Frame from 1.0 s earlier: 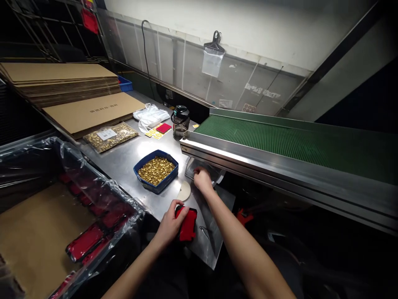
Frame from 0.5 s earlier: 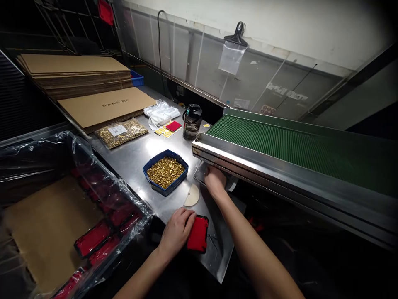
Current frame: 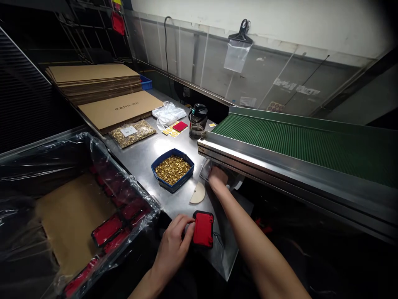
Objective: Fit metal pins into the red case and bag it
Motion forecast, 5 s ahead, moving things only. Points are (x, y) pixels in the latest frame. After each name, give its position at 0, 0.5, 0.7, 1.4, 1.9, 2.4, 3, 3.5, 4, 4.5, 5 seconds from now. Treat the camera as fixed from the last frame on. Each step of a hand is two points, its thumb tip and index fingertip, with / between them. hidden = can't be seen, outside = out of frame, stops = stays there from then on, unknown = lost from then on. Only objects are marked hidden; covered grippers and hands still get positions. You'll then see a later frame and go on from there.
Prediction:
red case with black trim: (203, 229) (203, 229) (203, 229) (203, 229) (203, 229) (203, 229) (203, 229) (208, 240) outside (207, 298) (200, 289)
small clear plastic bag: hidden (207, 172) (217, 195) (273, 293) outside outside outside (189, 296) (194, 292) (202, 286) (201, 291)
left hand: (194, 224)/(198, 223) (197, 224)/(200, 221) (198, 219)/(197, 205) (263, 287)/(256, 262) outside (231, 288)/(227, 293) (195, 298)/outside (180, 287)/outside (184, 284)/outside outside outside

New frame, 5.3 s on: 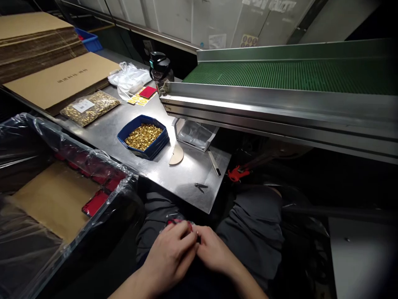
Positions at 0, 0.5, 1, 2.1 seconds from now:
red case with black trim: (178, 225) (179, 230) (178, 241) (170, 260)
small clear plastic bag: (180, 225) (181, 228) (179, 240) (172, 254)
left hand: (193, 247)/(194, 245) (186, 254)/(178, 205) (177, 274)/(184, 219) (178, 233)/(178, 231)
right hand: (190, 241)/(187, 248) (189, 249)/(189, 250) (180, 272)/(175, 275) (194, 237)/(184, 223)

